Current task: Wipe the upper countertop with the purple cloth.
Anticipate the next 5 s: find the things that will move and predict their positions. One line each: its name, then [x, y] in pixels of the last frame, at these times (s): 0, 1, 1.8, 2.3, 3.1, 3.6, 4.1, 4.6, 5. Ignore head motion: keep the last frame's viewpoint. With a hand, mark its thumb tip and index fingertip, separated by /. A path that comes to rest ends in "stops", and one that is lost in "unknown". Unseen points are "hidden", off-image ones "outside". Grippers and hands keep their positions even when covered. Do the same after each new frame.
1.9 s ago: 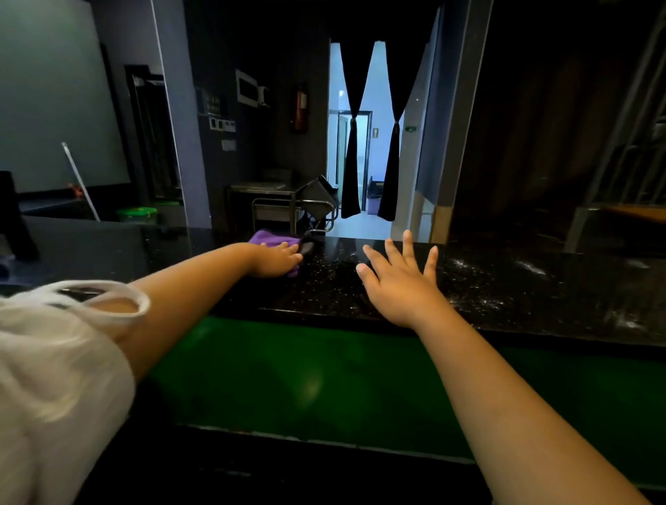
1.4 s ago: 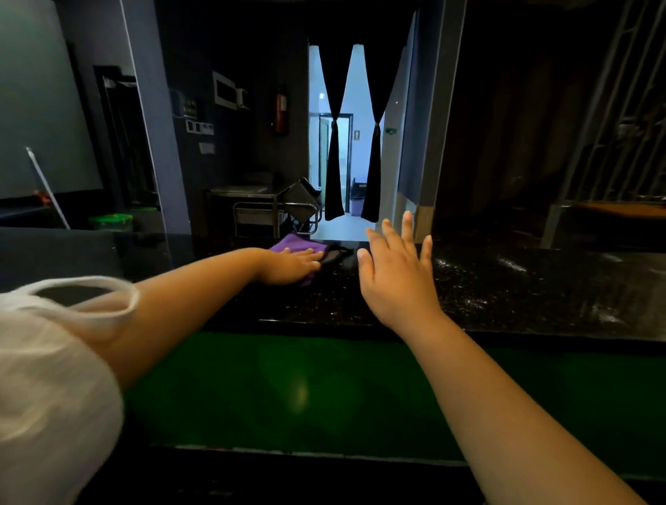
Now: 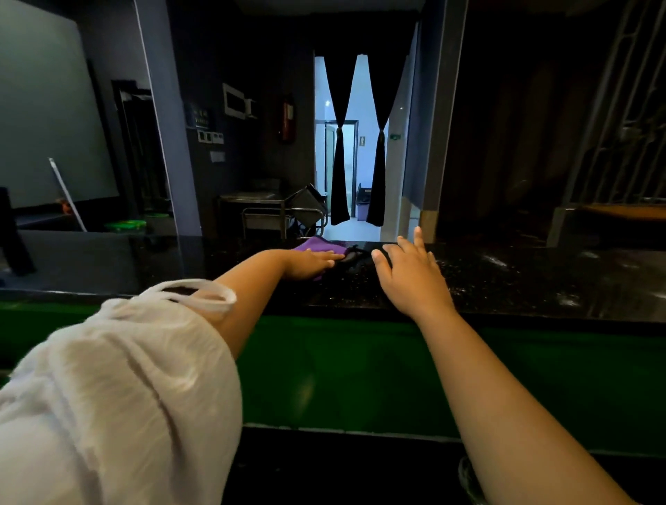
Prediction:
purple cloth: [318, 250] [229, 264] [283, 269] [320, 271] [400, 279] [318, 275] [249, 266] [367, 268] [399, 267]
left hand: [332, 263]/[340, 255] [277, 267]/[269, 260] [326, 274]/[329, 264] [374, 275]/[356, 265] [448, 284]/[434, 273] [364, 275]/[354, 265] [304, 267]/[278, 259] [391, 277]/[389, 272] [435, 278]/[424, 268]
right hand: [376, 249]/[384, 244] [384, 260]/[391, 261] [468, 255]/[469, 233] [489, 263]/[483, 251] [495, 262]/[493, 253] [492, 263]/[489, 258] stops

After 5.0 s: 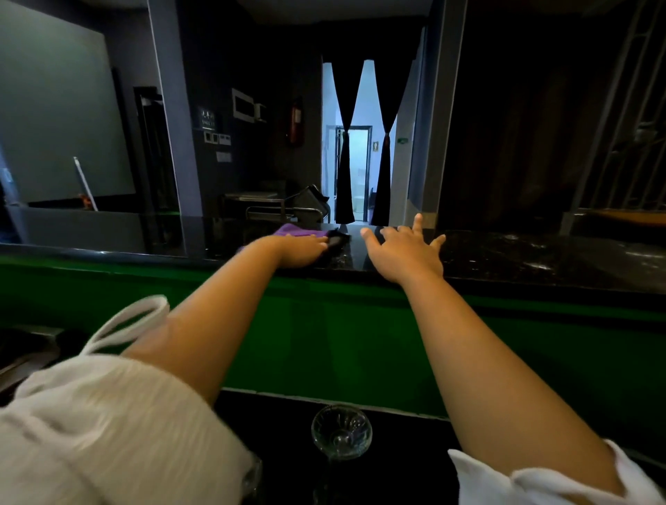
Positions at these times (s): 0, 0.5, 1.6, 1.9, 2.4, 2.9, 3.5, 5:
purple cloth: [292, 234] [280, 236] [273, 253] [271, 242] [204, 233] [287, 233] [278, 218] [333, 221]
left hand: [321, 244]/[323, 238] [315, 245]/[318, 236] [294, 264]/[310, 249] [306, 250]/[317, 240] [212, 241]/[219, 230] [306, 252]/[309, 248] [292, 227]/[286, 222] [343, 231]/[347, 225]
right hand: [364, 231]/[383, 233] [370, 227]/[387, 228] [376, 239]/[393, 235] [363, 238]/[373, 226] [358, 230]/[373, 228] [358, 230]/[370, 229] [352, 233]/[360, 227] [364, 221]/[375, 203]

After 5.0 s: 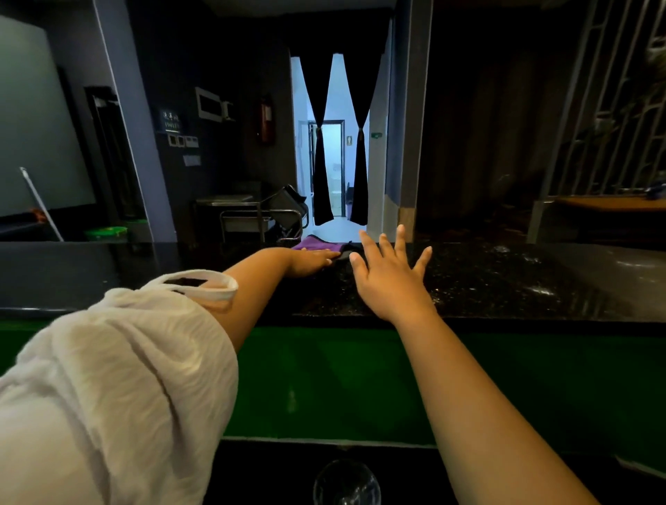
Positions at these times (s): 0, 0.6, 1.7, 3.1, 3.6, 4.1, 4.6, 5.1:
purple cloth: [318, 247] [288, 291] [325, 289] [365, 301] [401, 289] [353, 285] [395, 294] [295, 269]
left hand: [330, 258]/[334, 249] [314, 299]/[325, 280] [382, 299]/[379, 283] [416, 302]/[409, 280] [445, 293]/[434, 283] [390, 284]/[384, 264] [447, 297]/[433, 280] [330, 285]/[325, 269]
right hand: [355, 252]/[364, 228] [407, 284]/[415, 256] [430, 274]/[427, 258] [473, 277]/[474, 241] [497, 271]/[506, 227] [492, 275]/[493, 233] [484, 282]/[488, 251] [453, 268]/[457, 241]

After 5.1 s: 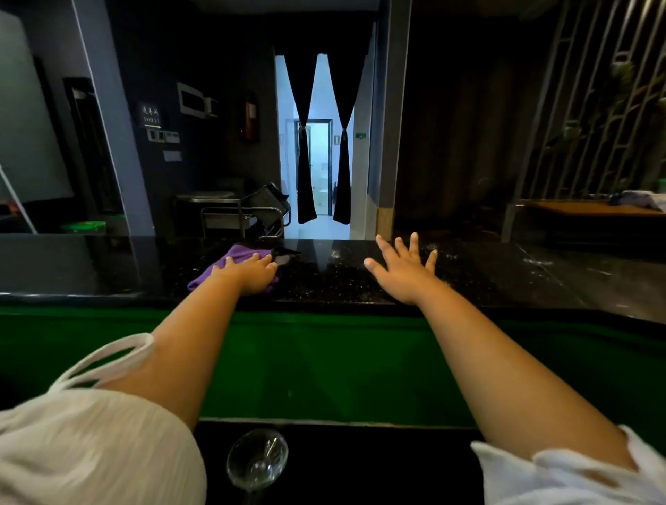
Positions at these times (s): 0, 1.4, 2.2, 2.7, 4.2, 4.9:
purple cloth: [235, 260] [309, 240] [285, 246] [328, 237] [319, 276] [333, 276]
left hand: [266, 275]/[266, 261] [325, 249]/[326, 241] [306, 258]/[301, 253] [341, 246]/[341, 239] [238, 276]/[236, 251] [241, 279]/[236, 255]
right hand: [367, 260]/[378, 237] [365, 261]/[373, 242] [368, 260]/[373, 241] [374, 248]/[376, 225] [288, 272]/[326, 268] [299, 276]/[321, 269]

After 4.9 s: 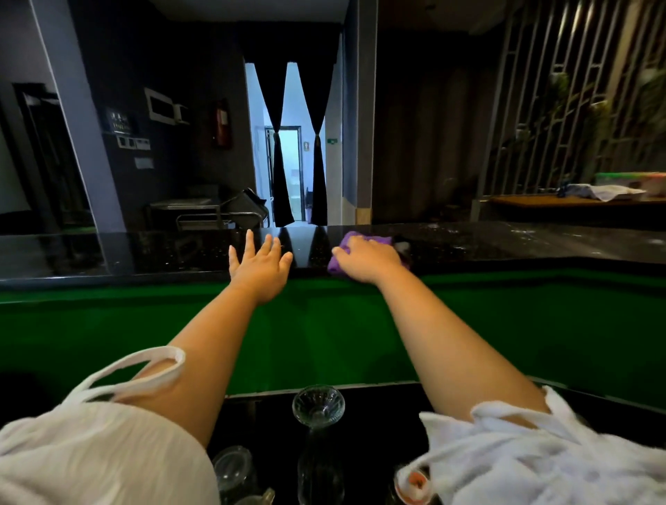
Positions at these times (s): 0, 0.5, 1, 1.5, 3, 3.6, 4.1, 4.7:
purple cloth: [365, 248] [398, 245] [472, 239] [490, 244] [434, 240] [412, 231] [411, 237] [422, 241]
left hand: [287, 253]/[275, 235] [289, 253]/[281, 235] [351, 255]/[343, 232] [353, 253]/[338, 237] [354, 254]/[340, 239] [356, 244]/[332, 226] [359, 240]/[339, 223] [390, 261]/[366, 241]
right hand: [338, 249]/[351, 244] [368, 259]/[373, 257] [455, 263]/[458, 254] [496, 251]/[480, 247] [426, 243]/[415, 238] [402, 233]/[397, 227] [403, 239]/[395, 234] [410, 244]/[406, 239]

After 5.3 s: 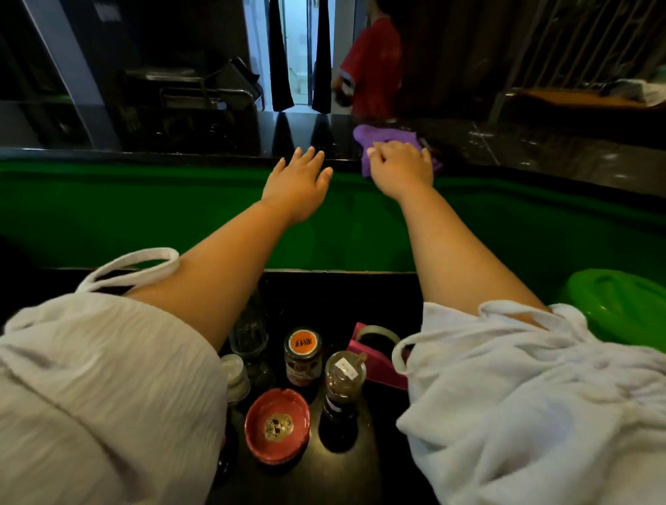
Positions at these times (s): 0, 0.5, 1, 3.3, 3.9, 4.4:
purple cloth: [390, 143] [402, 139] [425, 135] [300, 112] [387, 137] [447, 144]
left hand: [328, 169]/[319, 149] [337, 170]/[330, 146] [337, 161]/[330, 152] [255, 133]/[250, 132] [309, 150]/[295, 146] [345, 158]/[326, 146]
right hand: [373, 149]/[375, 148] [388, 146]/[388, 142] [399, 156]/[409, 151] [305, 128]/[318, 118] [383, 142]/[389, 142] [455, 149]/[452, 145]

